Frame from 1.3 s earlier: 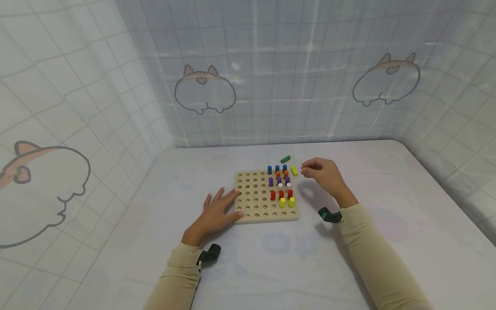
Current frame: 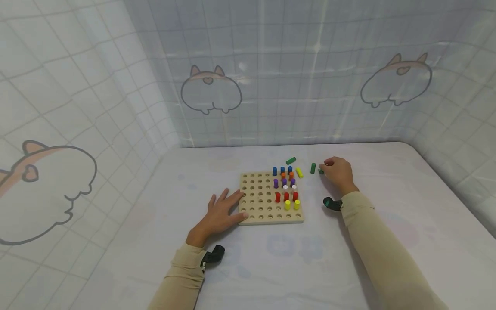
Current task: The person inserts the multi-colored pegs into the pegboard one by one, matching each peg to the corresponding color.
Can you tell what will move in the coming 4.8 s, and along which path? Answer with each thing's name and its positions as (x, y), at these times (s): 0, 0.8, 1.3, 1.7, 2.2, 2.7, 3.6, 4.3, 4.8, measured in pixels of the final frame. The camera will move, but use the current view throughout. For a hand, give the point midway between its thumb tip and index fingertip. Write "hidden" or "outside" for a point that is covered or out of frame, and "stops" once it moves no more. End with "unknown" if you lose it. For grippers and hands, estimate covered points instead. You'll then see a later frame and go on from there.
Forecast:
green peg: (321, 171) (328, 169) (327, 178) (319, 185) (310, 195) (302, 204) (299, 210) stops
right hand: (318, 165) (321, 172) (322, 174) (315, 181) (304, 191) (297, 202) (292, 208) (305, 190) (315, 169)

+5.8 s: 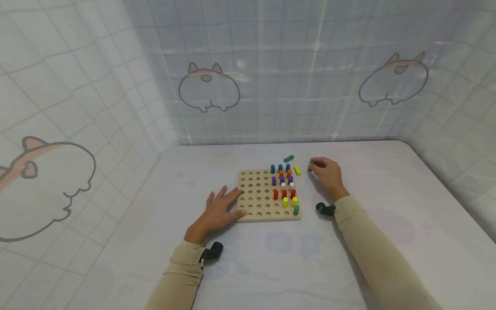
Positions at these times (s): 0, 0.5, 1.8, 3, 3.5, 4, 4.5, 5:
green peg: (311, 165) (312, 168) (303, 194) (291, 203) (288, 208) stops
right hand: (305, 162) (308, 165) (297, 190) (284, 203) (280, 209) (279, 210) (282, 206) (297, 181)

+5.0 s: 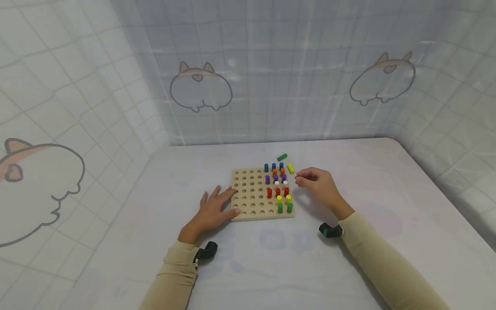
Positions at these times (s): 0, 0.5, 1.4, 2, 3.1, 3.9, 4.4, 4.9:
yellow peg: (291, 170) (291, 170) (289, 168) (292, 168) (300, 179) (288, 181) (276, 187) (270, 197)
right hand: (290, 179) (292, 166) (284, 169) (288, 167) (294, 174) (282, 178) (269, 184) (263, 196)

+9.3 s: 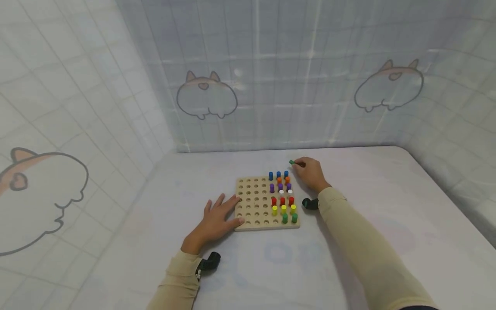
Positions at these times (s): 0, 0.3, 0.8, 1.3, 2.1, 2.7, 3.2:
green peg: (293, 163) (298, 163) (299, 173) (299, 184) (284, 204) (281, 211) hidden
right hand: (288, 165) (293, 162) (293, 172) (292, 183) (276, 205) (273, 213) unknown

